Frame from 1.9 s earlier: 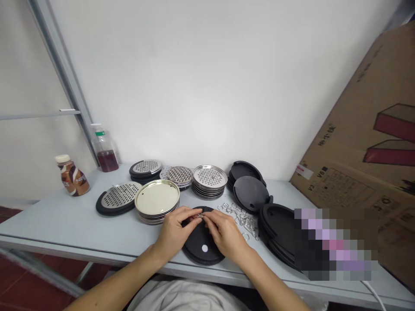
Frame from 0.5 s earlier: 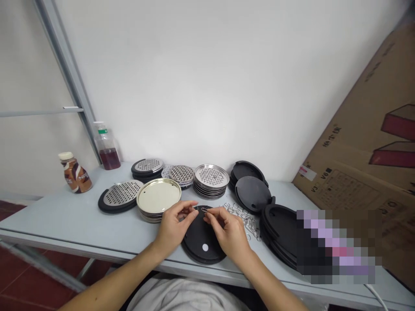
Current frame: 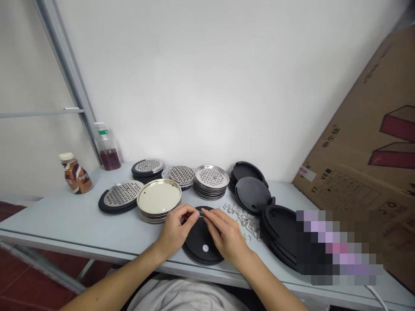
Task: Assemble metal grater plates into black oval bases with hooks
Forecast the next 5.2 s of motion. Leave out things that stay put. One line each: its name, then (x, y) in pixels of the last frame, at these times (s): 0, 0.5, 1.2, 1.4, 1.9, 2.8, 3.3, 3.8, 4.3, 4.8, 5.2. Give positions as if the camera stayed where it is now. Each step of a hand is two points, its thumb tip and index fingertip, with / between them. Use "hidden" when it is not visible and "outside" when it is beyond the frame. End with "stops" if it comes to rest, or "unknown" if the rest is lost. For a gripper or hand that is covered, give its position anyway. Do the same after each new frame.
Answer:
small metal hook: (201, 213) (202, 216) (205, 215) (204, 215) (202, 212) (204, 220) (212, 207) (209, 209) (206, 210) stops
left hand: (198, 213)/(199, 219) (200, 214)/(201, 221) (201, 220)/(207, 214) (199, 219)/(205, 214) (196, 213)/(201, 209) (199, 218)/(204, 218) (201, 223)/(205, 209) (199, 223)/(206, 206) (201, 210)/(209, 211) (200, 211)/(206, 213) (199, 213)/(206, 215)
right hand: (208, 221)/(199, 211) (209, 222)/(201, 220) (211, 219)/(202, 219) (209, 219)/(202, 222) (208, 218)/(201, 217) (205, 223)/(200, 213) (217, 211)/(212, 211) (216, 212)/(210, 214) (213, 214)/(204, 212) (214, 215)/(203, 214) (215, 217)/(205, 217)

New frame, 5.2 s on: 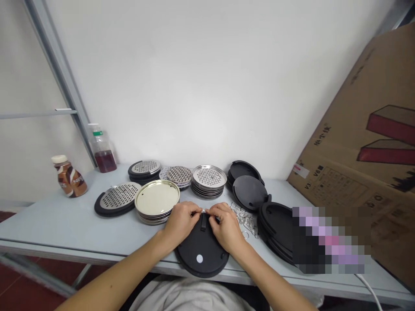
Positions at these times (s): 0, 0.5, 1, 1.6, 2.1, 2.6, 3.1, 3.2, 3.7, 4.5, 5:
black oval base with metal grater plate: (202, 244) (202, 245) (201, 245) (201, 245) (202, 245) (203, 245) (203, 246) (203, 245) (205, 245) (206, 248) (209, 238)
left hand: (197, 212)/(204, 214) (198, 213)/(205, 215) (199, 214)/(206, 215) (201, 212)/(206, 210) (204, 242)/(205, 214) (203, 240)/(209, 223) (202, 238)/(209, 223) (203, 238)/(210, 223) (201, 233)/(210, 223) (204, 289)/(218, 242) (192, 255)/(216, 238)
right hand: (213, 216)/(204, 216) (213, 217)/(205, 220) (214, 217)/(209, 223) (215, 218)/(209, 217) (216, 217)/(210, 217) (216, 217)/(213, 218) (215, 216)/(211, 218) (213, 215)/(210, 218) (214, 214)/(211, 220) (219, 211)/(217, 215) (221, 211)/(216, 214)

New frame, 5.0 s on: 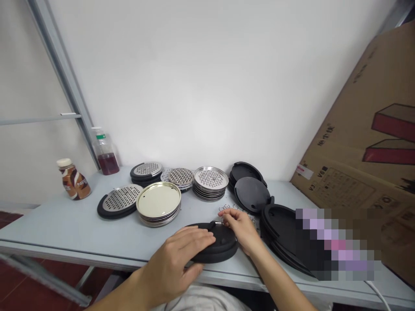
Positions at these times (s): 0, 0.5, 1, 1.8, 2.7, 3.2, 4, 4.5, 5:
black oval base with metal grater plate: (211, 241) (206, 225) (210, 232) (206, 228) (129, 178) (127, 183) (121, 193) stops
shiny gold metal plate: (159, 200) (159, 200) (159, 200) (159, 200) (159, 200) (159, 200) (159, 200) (160, 198) (182, 198)
left hand: (194, 258)/(218, 241) (191, 214)/(190, 204) (199, 225)/(197, 215) (197, 231)/(190, 198) (116, 177)/(119, 173) unknown
right hand: (223, 213)/(218, 216) (228, 201)/(217, 211) (222, 206)/(219, 220) (219, 262)/(221, 199) (217, 239)/(215, 207) (214, 241)/(211, 214) (223, 219)/(219, 213) (219, 225)/(216, 220) (225, 221)/(218, 216)

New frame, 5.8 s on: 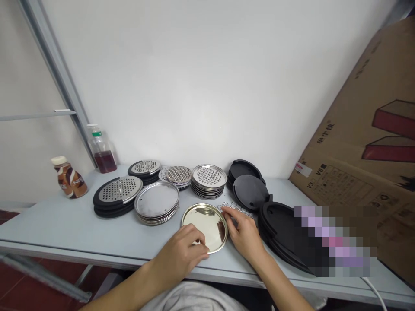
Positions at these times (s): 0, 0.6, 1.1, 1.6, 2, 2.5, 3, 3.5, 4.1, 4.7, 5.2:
small perforated metal grater insert: (176, 175) (176, 175) (176, 175) (176, 175) (176, 175) (176, 175) (179, 174) (178, 174) (206, 221) (207, 227) (205, 230)
left hand: (207, 251)/(209, 255) (200, 255)/(205, 246) (200, 252)/(204, 250) (200, 254)/(203, 249) (201, 254)/(204, 248) (201, 252)/(204, 244) (186, 184)/(184, 176) (181, 177)/(177, 172) (201, 243)/(204, 224) (201, 244)/(207, 227) (199, 264)/(208, 231)
right hand: (228, 216)/(220, 210) (232, 222)/(220, 217) (225, 221)/(218, 219) (225, 222)/(217, 218) (224, 221)/(217, 218) (226, 222)/(217, 217) (216, 228)/(215, 214) (209, 263)/(212, 209) (213, 263)/(218, 205) (212, 263)/(212, 215) (212, 261)/(214, 223)

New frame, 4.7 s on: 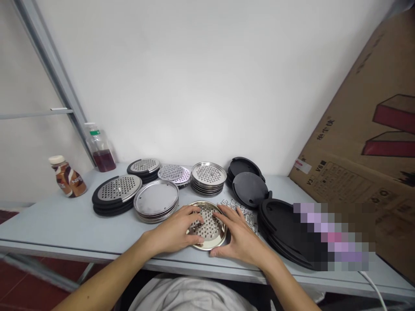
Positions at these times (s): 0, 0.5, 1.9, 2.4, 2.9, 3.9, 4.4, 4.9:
left hand: (201, 242)/(207, 224) (199, 261)/(208, 228) (202, 247)/(204, 230) (202, 253)/(205, 226) (200, 260)/(201, 229) (200, 262)/(201, 230) (200, 261)/(200, 230) (201, 263)/(202, 224)
right hand: (212, 260)/(212, 213) (212, 258)/(213, 221) (211, 260)/(212, 222) (212, 262)/(212, 221) (211, 262)/(212, 221) (212, 260)/(213, 211) stops

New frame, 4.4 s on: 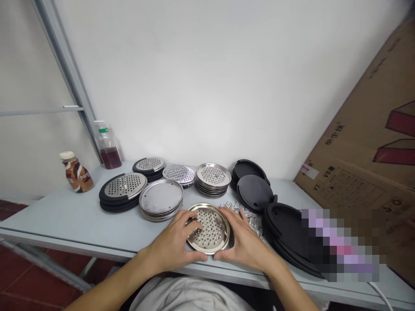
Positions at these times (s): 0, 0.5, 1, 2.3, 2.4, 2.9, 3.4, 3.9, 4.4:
shiny gold metal plate: (207, 228) (207, 229) (208, 229) (207, 228) (208, 229) (206, 237) (206, 237) (206, 237) hidden
rimmed silver perforated grater plate: (213, 175) (213, 175) (213, 175) (216, 168) (218, 167) (215, 207) (212, 216) (206, 226) (207, 226)
left hand: (203, 262)/(204, 231) (204, 263)/(206, 224) (200, 260)/(201, 213) (201, 258)/(201, 210) (202, 257)/(199, 207) (187, 217)/(188, 202) (195, 228)/(192, 201) (190, 244)/(191, 213) (195, 253)/(198, 214)
right hand: (216, 262)/(217, 210) (216, 261)/(217, 210) (217, 240)/(219, 205) (226, 182)/(231, 182) (231, 184)/(236, 183) (246, 206)/(240, 210) (232, 218)/(231, 211) (227, 235)/(227, 218) (221, 256)/(221, 214)

